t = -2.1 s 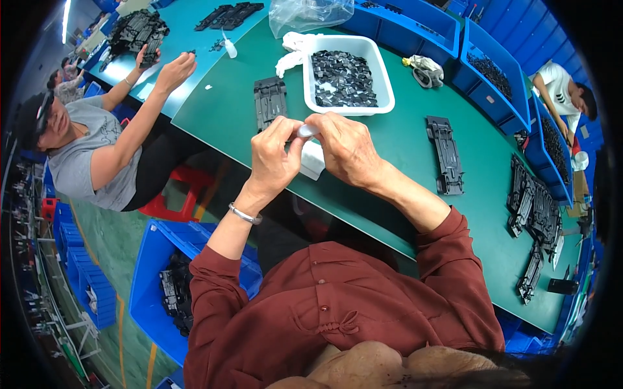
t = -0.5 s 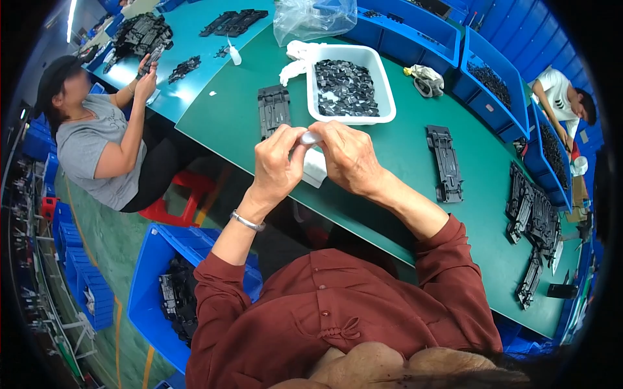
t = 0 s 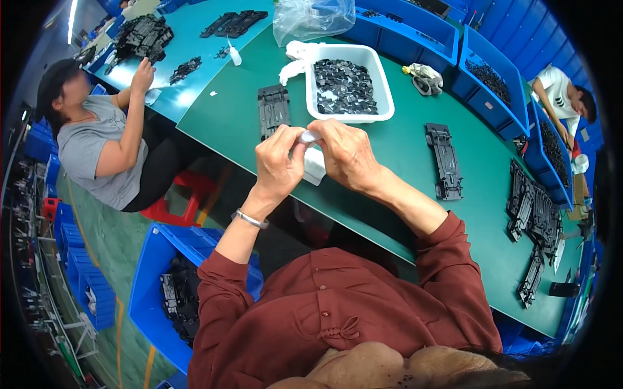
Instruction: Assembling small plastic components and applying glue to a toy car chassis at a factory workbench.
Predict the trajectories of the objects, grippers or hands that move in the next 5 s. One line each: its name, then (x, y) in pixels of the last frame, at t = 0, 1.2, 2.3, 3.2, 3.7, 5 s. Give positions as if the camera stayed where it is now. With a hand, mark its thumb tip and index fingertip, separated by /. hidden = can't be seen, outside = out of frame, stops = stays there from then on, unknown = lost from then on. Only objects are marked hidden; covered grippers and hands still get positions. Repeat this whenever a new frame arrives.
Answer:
white glue squeeze bottle: (310, 137) (309, 140) (308, 132) (360, 110) (404, 71) (393, 63)
white glue squeeze bottle: (235, 55) (235, 55) (235, 55) (235, 55) (235, 55) (270, 76)
left hand: (303, 141)/(305, 134) (302, 142)/(304, 136) (303, 136)/(302, 127) (315, 127)/(332, 125) (241, 78)/(234, 74) (267, 66)/(270, 74)
right hand: (321, 138)/(315, 131) (320, 143)/(316, 134) (319, 136)/(314, 123) (365, 125)/(358, 107) (399, 69)/(404, 65) (365, 95)/(364, 63)

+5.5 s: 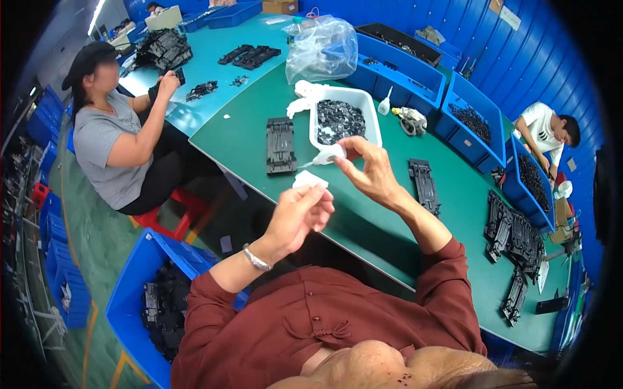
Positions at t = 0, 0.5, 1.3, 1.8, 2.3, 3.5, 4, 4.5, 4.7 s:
white glue squeeze bottle: (329, 155) (319, 150) (317, 149) (316, 149) (318, 150) (316, 155) (325, 175) (288, 160) (262, 123)
left hand: (316, 180)/(324, 190) (312, 157)/(313, 146) (312, 157)/(313, 151) (312, 157)/(312, 152) (312, 157)/(313, 151) (293, 164)/(296, 159) (305, 193)/(323, 193) (285, 161)/(293, 159) (266, 127)/(266, 123)
right hand: (337, 160)/(339, 145) (321, 153)/(324, 142) (318, 157)/(320, 146) (318, 157)/(320, 146) (318, 157)/(321, 146) (318, 159)/(320, 147) (330, 182)/(331, 167) (310, 175)/(300, 161) (312, 144)/(307, 129)

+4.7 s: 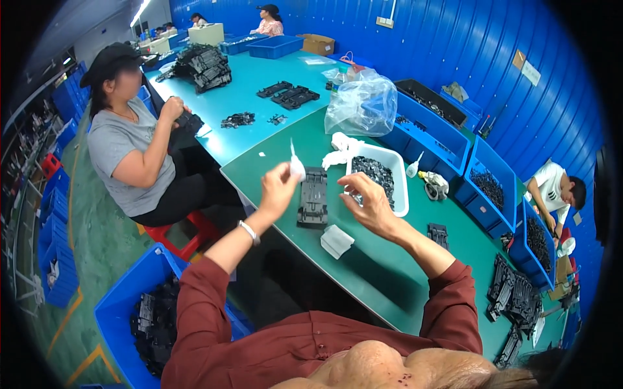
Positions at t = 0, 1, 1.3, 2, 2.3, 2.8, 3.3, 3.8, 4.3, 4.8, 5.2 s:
white glue squeeze bottle: (297, 168) (302, 132) stops
black toy car chassis: (313, 197) (313, 197) (313, 197) (313, 197) (313, 197) (315, 192) (315, 198) (319, 211) (299, 235) (278, 229) (271, 226)
small black plastic piece: hidden hidden hidden hidden hidden hidden (395, 214) (392, 232) (367, 265) stops
left hand: (300, 173)/(300, 169) (297, 149)/(292, 140) (293, 201)/(283, 194) (294, 196)/(283, 198) (298, 198)/(284, 197) (300, 204)/(290, 201) (296, 204)/(294, 202) (307, 243)/(303, 227) (297, 270)/(302, 251) (282, 273)/(281, 243) (284, 271)/(276, 244)
right hand: (345, 199)/(342, 185) (366, 197)/(363, 190) (389, 190)/(389, 190) (363, 185)/(359, 182) (358, 180)/(355, 177) (370, 184)/(365, 177) (400, 211)/(397, 206) (393, 226)/(392, 227) (371, 259)/(367, 254) (373, 260)/(371, 256) (372, 265)/(371, 261)

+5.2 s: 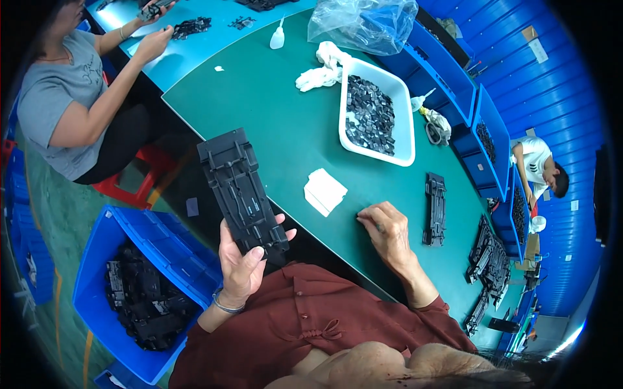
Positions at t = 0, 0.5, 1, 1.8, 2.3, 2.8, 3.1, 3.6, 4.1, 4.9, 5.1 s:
black toy car chassis: (241, 198) (236, 190) (229, 185) (234, 186) stops
small black plastic piece: (358, 217) (351, 201) (342, 184) (328, 180) (330, 181) (332, 182) (331, 180) (331, 181) (330, 180) (338, 182) (339, 183)
right hand: (364, 220)/(364, 216) (367, 217)/(364, 213) (350, 186)/(349, 182) (340, 188)/(333, 178) (341, 195)/(331, 183) (346, 193)/(334, 186) (346, 189)/(335, 185) (347, 191)/(332, 187) (346, 190)/(333, 187) (350, 186)/(344, 178) (345, 187)/(346, 182)

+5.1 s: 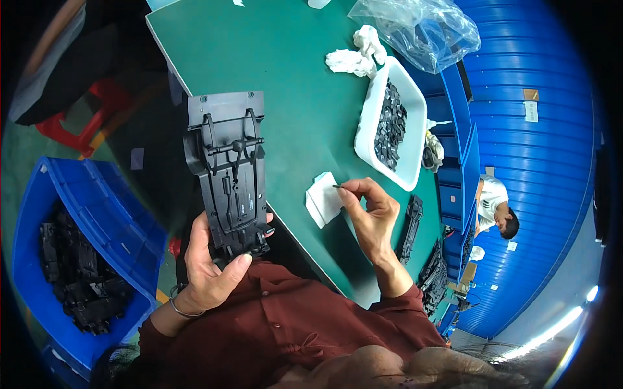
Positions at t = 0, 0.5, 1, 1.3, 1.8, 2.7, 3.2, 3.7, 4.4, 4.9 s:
black toy car chassis: (231, 177) (230, 177) (227, 177) (225, 177) (228, 177) (226, 177) (229, 183) (232, 186) (237, 189) (266, 215)
small black plastic piece: (337, 187) (331, 182) (332, 182) (331, 182) (331, 180) (340, 185) (349, 199) (342, 203) (346, 191) (352, 213)
right hand: (343, 193)/(346, 189) (336, 189)/(339, 187) (337, 188)/(340, 186) (336, 189)/(340, 186) (339, 188)/(342, 183) (349, 195)/(351, 189) (355, 207)/(357, 204) (350, 214)/(347, 210) (352, 194)/(353, 195) (356, 217)/(355, 209)

